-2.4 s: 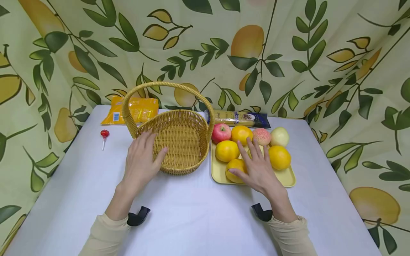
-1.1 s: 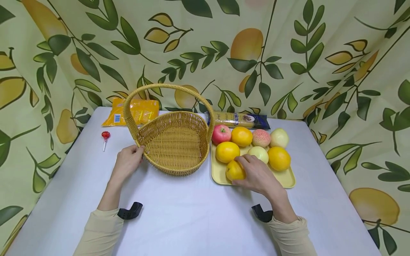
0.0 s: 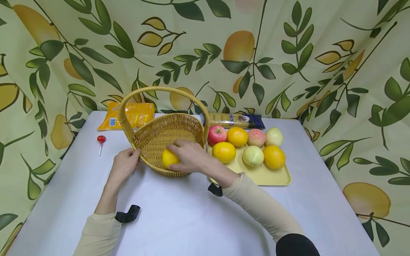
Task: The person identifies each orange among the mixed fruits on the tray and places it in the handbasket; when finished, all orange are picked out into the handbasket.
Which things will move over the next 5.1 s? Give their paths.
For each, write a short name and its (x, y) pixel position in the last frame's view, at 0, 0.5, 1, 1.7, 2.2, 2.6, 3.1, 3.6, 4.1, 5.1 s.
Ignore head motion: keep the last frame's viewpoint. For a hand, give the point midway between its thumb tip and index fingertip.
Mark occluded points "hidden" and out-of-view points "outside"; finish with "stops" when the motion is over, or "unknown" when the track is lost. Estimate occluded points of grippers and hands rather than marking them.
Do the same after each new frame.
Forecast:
orange: (274, 157) (274, 157) (274, 157) (273, 157) (273, 156) (273, 149) (217, 137) (176, 132) (186, 136) (187, 143)
right hand: (168, 158) (169, 159) (214, 148) (274, 158) (275, 158) (275, 151) (219, 142) (174, 138) (180, 136) (186, 138)

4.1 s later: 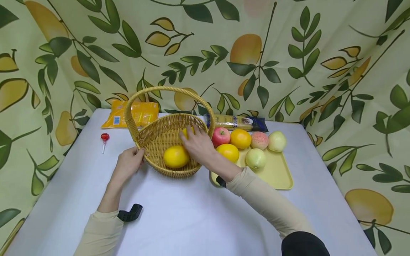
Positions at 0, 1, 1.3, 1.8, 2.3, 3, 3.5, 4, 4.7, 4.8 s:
orange: (240, 139) (240, 139) (240, 139) (240, 139) (240, 138) (242, 130) (227, 112) (167, 122) (171, 126) (172, 127)
right hand: (185, 136) (191, 138) (227, 120) (242, 133) (242, 137) (245, 129) (232, 115) (168, 124) (165, 121) (168, 124)

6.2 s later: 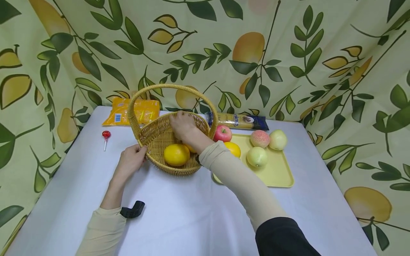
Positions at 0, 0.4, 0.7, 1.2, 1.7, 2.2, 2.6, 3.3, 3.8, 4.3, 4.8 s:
orange: (230, 151) (230, 151) (230, 151) (230, 151) (228, 153) (229, 153) (228, 152) (219, 125) (163, 124) (158, 128) (163, 136)
right hand: (173, 123) (167, 116) (201, 116) (231, 134) (224, 153) (226, 154) (227, 152) (217, 125) (159, 122) (154, 131) (158, 137)

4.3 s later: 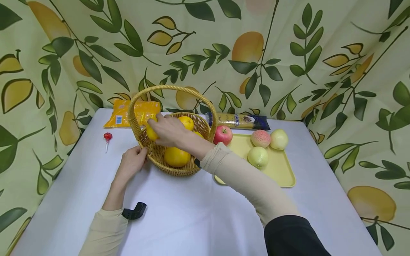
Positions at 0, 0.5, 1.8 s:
orange: (158, 129) (163, 137) (160, 139)

